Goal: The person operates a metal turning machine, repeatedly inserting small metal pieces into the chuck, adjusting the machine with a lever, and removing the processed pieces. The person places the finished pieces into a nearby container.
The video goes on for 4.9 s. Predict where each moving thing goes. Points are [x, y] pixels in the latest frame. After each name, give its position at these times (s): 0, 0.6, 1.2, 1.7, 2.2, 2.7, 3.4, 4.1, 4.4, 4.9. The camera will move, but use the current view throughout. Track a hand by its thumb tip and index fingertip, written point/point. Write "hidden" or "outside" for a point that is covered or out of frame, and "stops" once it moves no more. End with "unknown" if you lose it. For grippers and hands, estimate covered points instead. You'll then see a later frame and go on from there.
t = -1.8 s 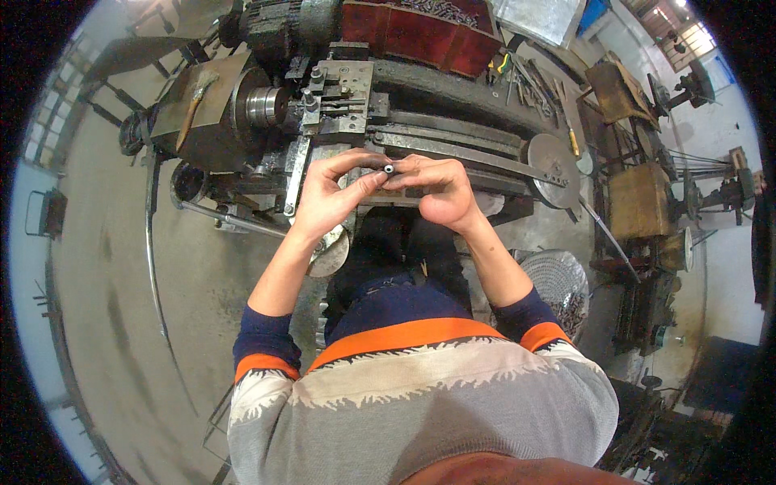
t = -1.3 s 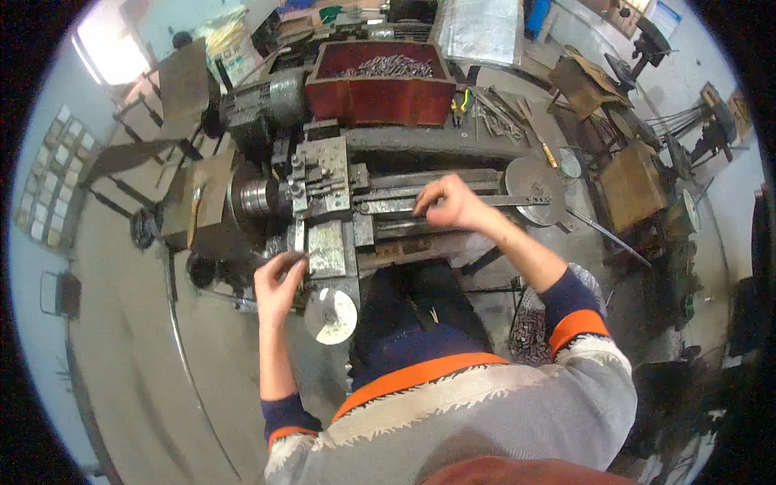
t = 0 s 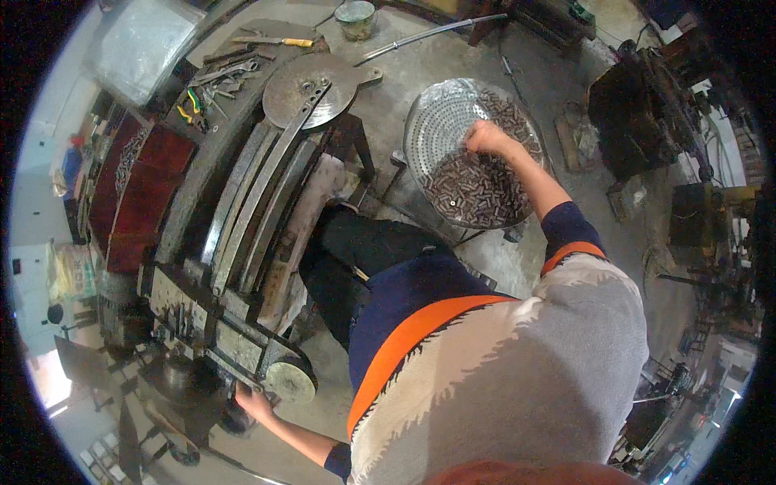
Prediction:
small cylindrical metal piece: hidden hidden hidden hidden hidden [325, 214] [244, 308] [190, 325] [190, 317] [190, 305]
left hand: [250, 376]/[243, 374] [249, 381]/[241, 377] [252, 372]/[245, 373] [252, 370]/[246, 370] [250, 371]/[246, 372] [228, 342]/[223, 338] [231, 334]/[239, 332] outside [313, 475]/[309, 481] outside
right hand: [472, 143]/[472, 140] [478, 151]/[481, 147] [483, 143]/[482, 136] [477, 138]/[478, 130] [477, 147]/[477, 135] [321, 226]/[297, 219] [262, 327]/[247, 334] [192, 343]/[185, 342] [187, 337]/[185, 333] [190, 334]/[186, 331]

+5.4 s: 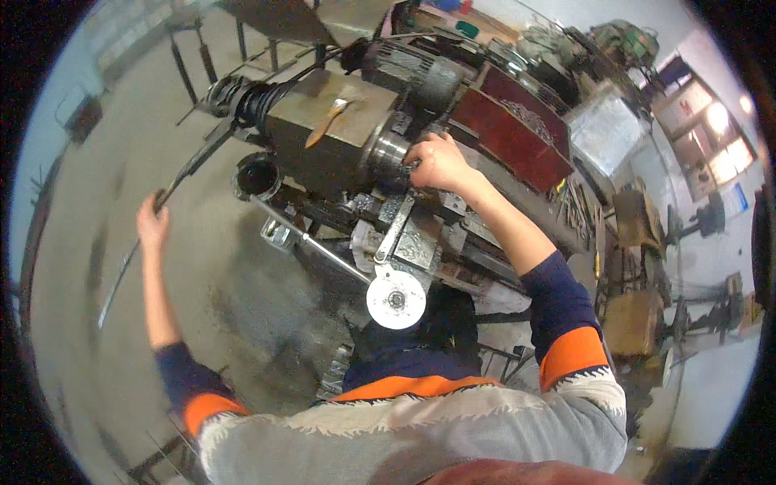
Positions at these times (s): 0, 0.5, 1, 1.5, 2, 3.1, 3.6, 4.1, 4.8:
steel feed lever with white disc: [320, 247] [320, 247] [320, 247] [320, 247] [333, 252] [331, 252] [311, 281] [302, 301] [299, 301]
steel feed lever with grey disc: [607, 345] [607, 345] [607, 345] [595, 334] [583, 344] [575, 345] [591, 340] [577, 349] [589, 340]
steel lathe tool carriage: [446, 175] [446, 175] [443, 174] [427, 175] [429, 170] [423, 171] [442, 183] [439, 190] [442, 191]
left hand: [159, 215]/[156, 202] [275, 231]/[280, 222] [260, 225]/[261, 216] [240, 230]/[234, 220] [260, 191]/[262, 201] [266, 196]/[267, 203] [223, 247]/[218, 244] [217, 287]/[208, 282] [212, 286]/[206, 287]
right hand: [421, 178]/[415, 164] [563, 280]/[564, 266] [579, 318]/[579, 307] [594, 346]/[601, 343] [582, 362]/[587, 362] [571, 368]/[577, 369] [591, 349]/[595, 352] [573, 368]/[577, 371] [589, 349]/[592, 354]

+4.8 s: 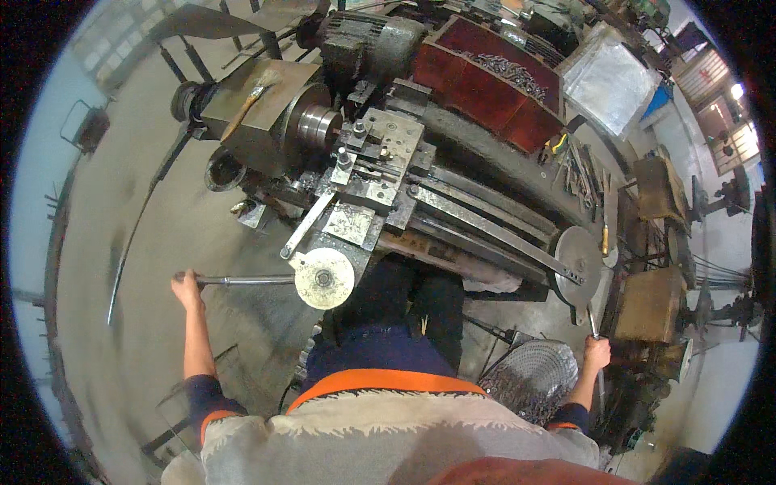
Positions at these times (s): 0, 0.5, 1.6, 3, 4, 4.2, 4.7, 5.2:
small cylindrical metal piece: hidden hidden hidden [361, 146] [364, 136] [369, 136] [380, 136] [367, 136]
long steel chuck clamping lever: [147, 200] [147, 200] [147, 200] [147, 200] [170, 220] [174, 214] [142, 207] [148, 199]
steel feed lever with grey disc: [594, 329] [611, 322] [604, 337] stops
steel lathe tool carriage: [378, 158] [379, 158] [352, 169] stops
left hand: [190, 270]/[187, 271] [191, 260]/[187, 259] [238, 215]/[232, 208] [311, 149]/[327, 161] [171, 266]/[164, 267] [165, 261]/[159, 259] [137, 219]/[137, 211] [244, 212]/[243, 206]
right hand: [594, 338]/[598, 344] [593, 327]/[610, 322] [538, 196]/[537, 172] [338, 185]/[323, 169] [345, 141]/[343, 134] [347, 137]/[353, 130] [353, 136]/[353, 127] [553, 247]/[550, 230]

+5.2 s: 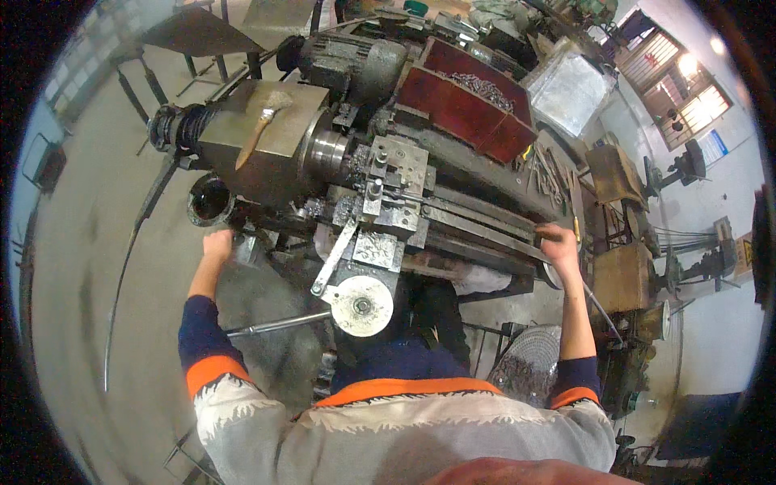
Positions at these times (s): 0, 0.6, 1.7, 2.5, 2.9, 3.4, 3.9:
steel feed lever with white disc: [279, 324] [272, 324] [269, 316] [267, 304] [280, 266] stops
steel feed lever with grey disc: [600, 310] [590, 297] [569, 315] [579, 306] [573, 314] [569, 314] [590, 299]
steel lathe tool carriage: [394, 183] [396, 183] [395, 182] [395, 178] [399, 160] stops
left hand: [231, 246]/[229, 240] [199, 308]/[195, 305] [182, 287]/[182, 285] [187, 277]/[181, 272] [217, 208]/[215, 204] [215, 211]/[211, 207] [222, 211]/[217, 208]
right hand: [544, 245]/[538, 231] [584, 304]/[590, 294] [563, 332]/[567, 332] [576, 313]/[584, 315] [572, 325]/[576, 328] [566, 328]/[572, 333] [585, 301]/[595, 298]

